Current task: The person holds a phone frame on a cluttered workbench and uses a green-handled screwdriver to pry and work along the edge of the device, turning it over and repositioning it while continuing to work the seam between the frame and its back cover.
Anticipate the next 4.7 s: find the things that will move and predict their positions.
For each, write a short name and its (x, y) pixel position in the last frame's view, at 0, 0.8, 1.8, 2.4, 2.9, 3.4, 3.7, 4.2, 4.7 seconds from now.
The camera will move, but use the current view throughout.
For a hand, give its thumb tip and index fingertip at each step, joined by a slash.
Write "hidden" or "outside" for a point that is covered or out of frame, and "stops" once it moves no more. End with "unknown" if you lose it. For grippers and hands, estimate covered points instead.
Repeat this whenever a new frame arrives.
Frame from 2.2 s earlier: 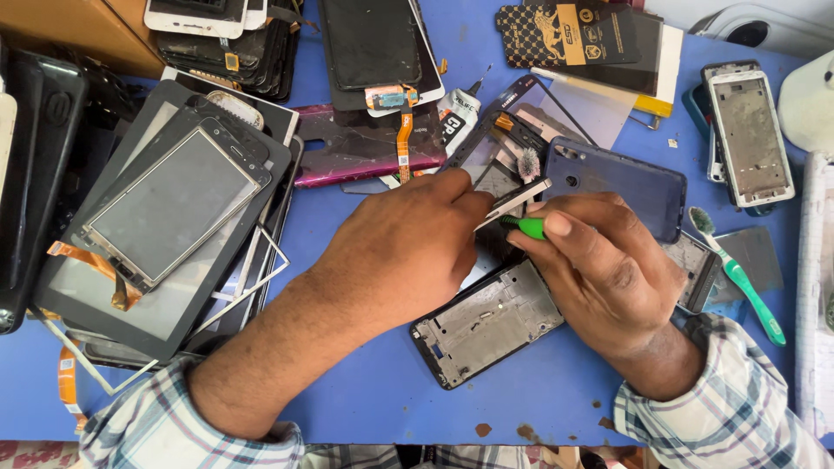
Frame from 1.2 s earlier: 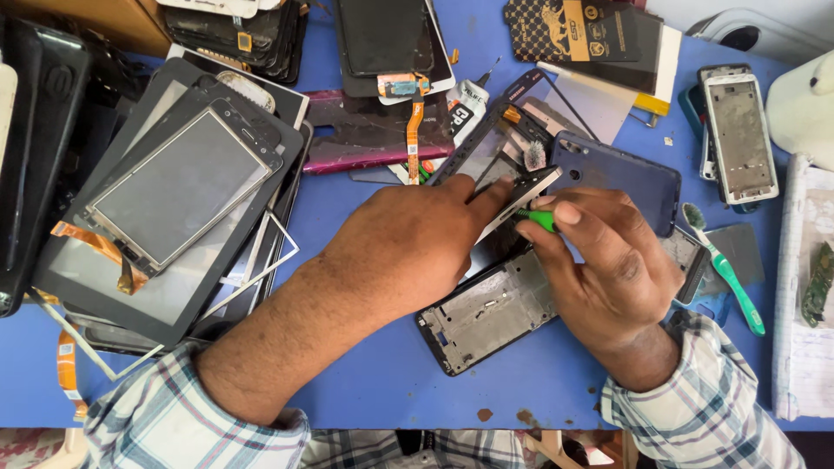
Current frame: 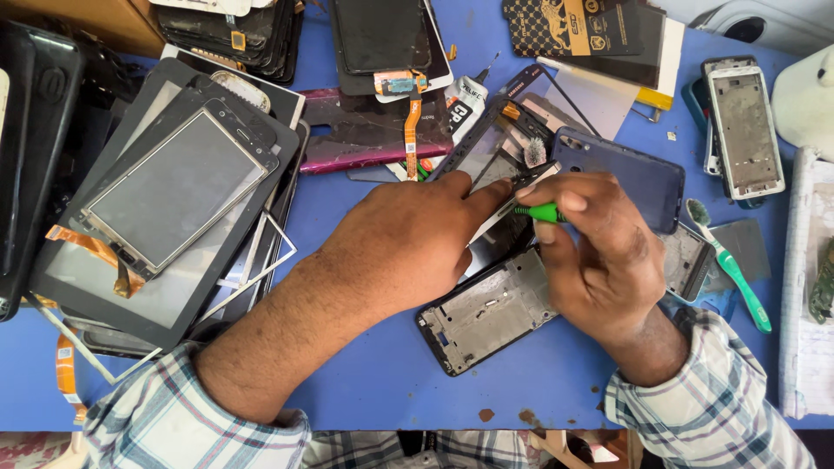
silver-edged phone frame: (506, 211) (503, 208) (400, 213) (442, 210) (496, 207) (502, 205) stops
green-handled screwdriver: (543, 212) (525, 220) hidden hidden (538, 215) (539, 221) (551, 215) (595, 196) (571, 207)
left hand: (460, 250)/(502, 184) (458, 252)/(499, 184) (379, 228)/(396, 190) (391, 224)/(402, 185) (454, 249)/(481, 195) (456, 250)/(481, 199) (457, 248)/(484, 200) (454, 241)/(473, 199) (452, 240)/(472, 203)
right hand: (535, 211)/(568, 187) (517, 228)/(539, 220) (477, 240)/(455, 226) (496, 240)/(472, 218) (540, 222)/(564, 203) (528, 231)/(564, 215) (559, 212)/(582, 195) (598, 194)/(657, 163) (568, 208)/(633, 169)

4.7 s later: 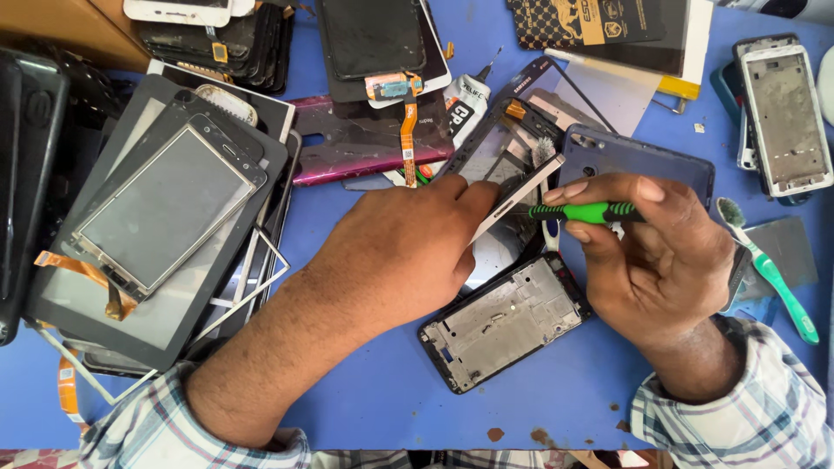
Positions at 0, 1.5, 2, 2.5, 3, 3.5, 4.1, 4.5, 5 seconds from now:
silver-edged phone frame: (511, 205) (509, 204) (517, 205) (524, 194) (511, 192) (517, 187) (500, 211) (495, 221) (498, 223)
green-handled screwdriver: (582, 212) (559, 214) (533, 226) (547, 201) (529, 199) (541, 198) (528, 224) (535, 225) (545, 219)
left hand: (457, 248)/(478, 208) (459, 247)/(475, 205) (469, 249)/(482, 205) (475, 233)/(492, 189) (476, 223)/(496, 178) (477, 228)/(488, 187) (463, 256)/(489, 201) (460, 261)/(487, 204) (469, 239)/(480, 209)
right hand: (581, 212)/(649, 173) (536, 219)/(599, 187) (512, 230)/(551, 201) (536, 204)/(577, 172) (541, 204)/(556, 165) (529, 204)/(560, 179) (528, 241)/(526, 230) (532, 250)/(537, 238) (518, 236)/(530, 211)

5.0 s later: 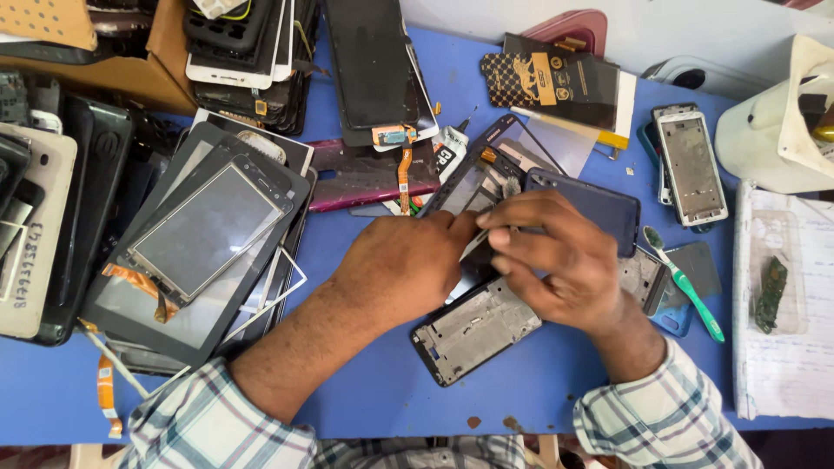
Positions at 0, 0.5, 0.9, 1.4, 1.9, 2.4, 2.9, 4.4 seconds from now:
silver-edged phone frame: (477, 244) (495, 228) (491, 228) (486, 227) (487, 226) stops
right hand: (494, 254)/(504, 234) (518, 244)/(541, 217) (500, 241)/(524, 223) (514, 233)/(516, 222) (491, 242)/(519, 218) (489, 241)/(515, 220) (483, 251)/(507, 228) (496, 243)/(501, 240)

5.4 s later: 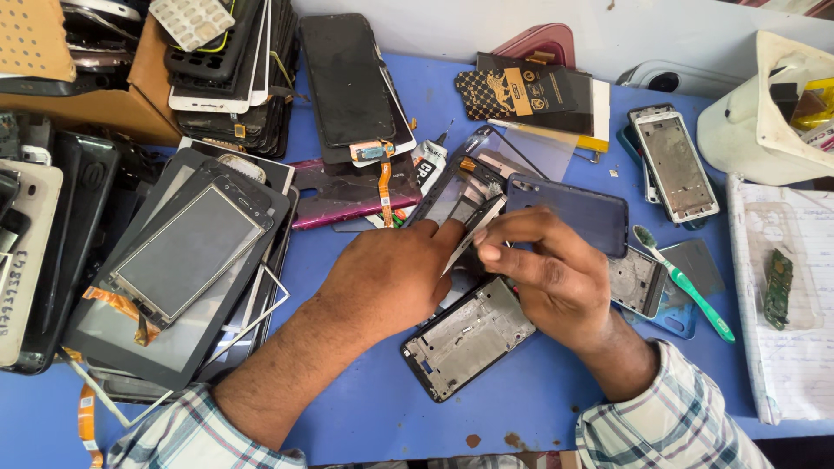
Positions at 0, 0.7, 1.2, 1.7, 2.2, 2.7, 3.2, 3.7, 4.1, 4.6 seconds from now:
silver-edged phone frame: (470, 237) (471, 237) (466, 219) (468, 177) (477, 184) (478, 184) (484, 186) (478, 180) (493, 212) (504, 230)
green-handled screwdriver: hidden (481, 247) (536, 225) (621, 207) (609, 206) (606, 219) (610, 205) (626, 257) (595, 257) (583, 260)
left hand: (441, 275)/(444, 244) (440, 274)/(444, 246) (444, 254)/(439, 235) (470, 226)/(472, 219) (474, 231)/(484, 223) (474, 229)/(479, 221) (481, 228)/(477, 224) (479, 226)/(482, 217) (478, 239)/(476, 226) (478, 260)/(487, 218)
right hand: (483, 257)/(483, 245) (490, 256)/(490, 236) (553, 221)/(586, 191) (645, 220)/(718, 194) (634, 211)/(690, 188) (647, 202)/(680, 176) (653, 179)/(621, 138) (599, 202)/(566, 198) (536, 215)/(530, 191) (514, 228)/(512, 196)

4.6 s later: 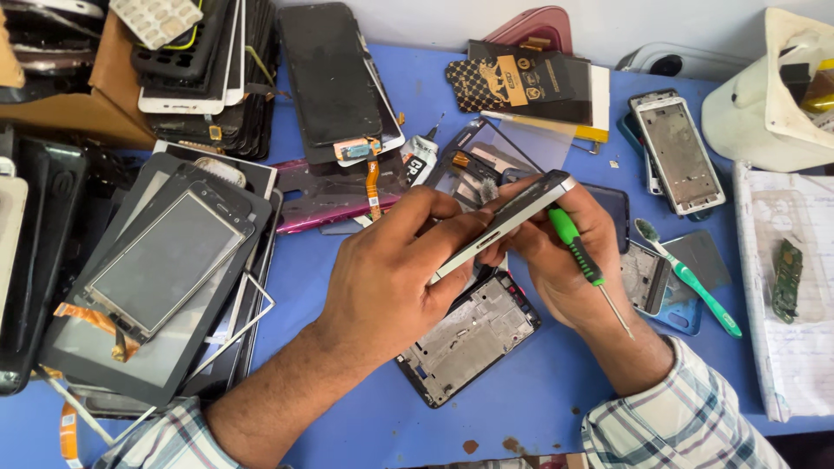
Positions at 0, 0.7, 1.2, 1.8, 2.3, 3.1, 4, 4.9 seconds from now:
left hand: (473, 260)/(481, 216) (466, 262)/(479, 217) (468, 255)/(477, 216) (466, 253)/(478, 213) (470, 241)/(474, 224) stops

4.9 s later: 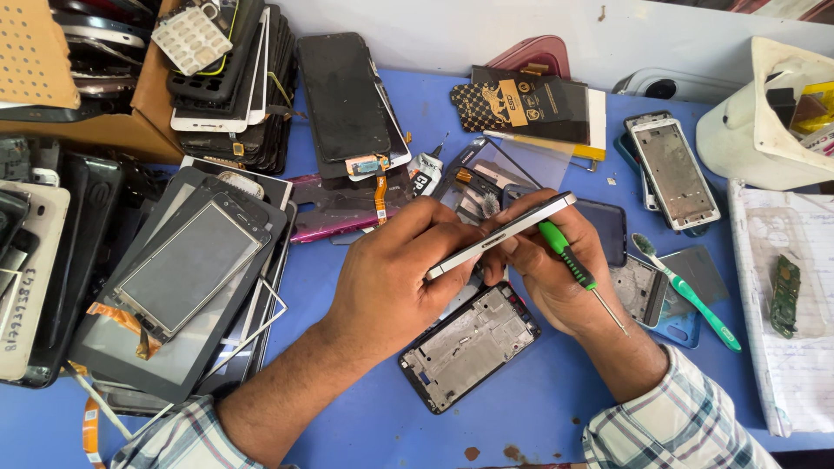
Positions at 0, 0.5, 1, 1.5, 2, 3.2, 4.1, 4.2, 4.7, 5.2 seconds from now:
silver-edged phone frame: (500, 236) (495, 223) (479, 220) (474, 223) (474, 223) (489, 238) (488, 237) (485, 227) (464, 206) (428, 182)
green-handled screwdriver: (575, 267) (578, 265) (571, 267) (570, 270) (574, 266) (576, 272) (575, 269) (578, 259) (599, 226) (539, 207)
left hand: (476, 257)/(476, 236) (489, 256)/(485, 242) (477, 236)/(481, 249) (470, 236)/(474, 240) (467, 239)/(458, 229) (468, 259)/(463, 243) (467, 259)/(462, 239) (465, 251)/(457, 230) (454, 227)/(451, 205) (429, 194)/(437, 148)
right hand: (508, 242)/(505, 217) (509, 238)/(500, 212) (507, 239)/(495, 217) (506, 241)/(494, 219) (517, 228)/(512, 206) (517, 231)/(504, 210) (524, 229)/(511, 196) (540, 217)/(529, 179) (557, 204)/(551, 194) (522, 217)/(539, 166)

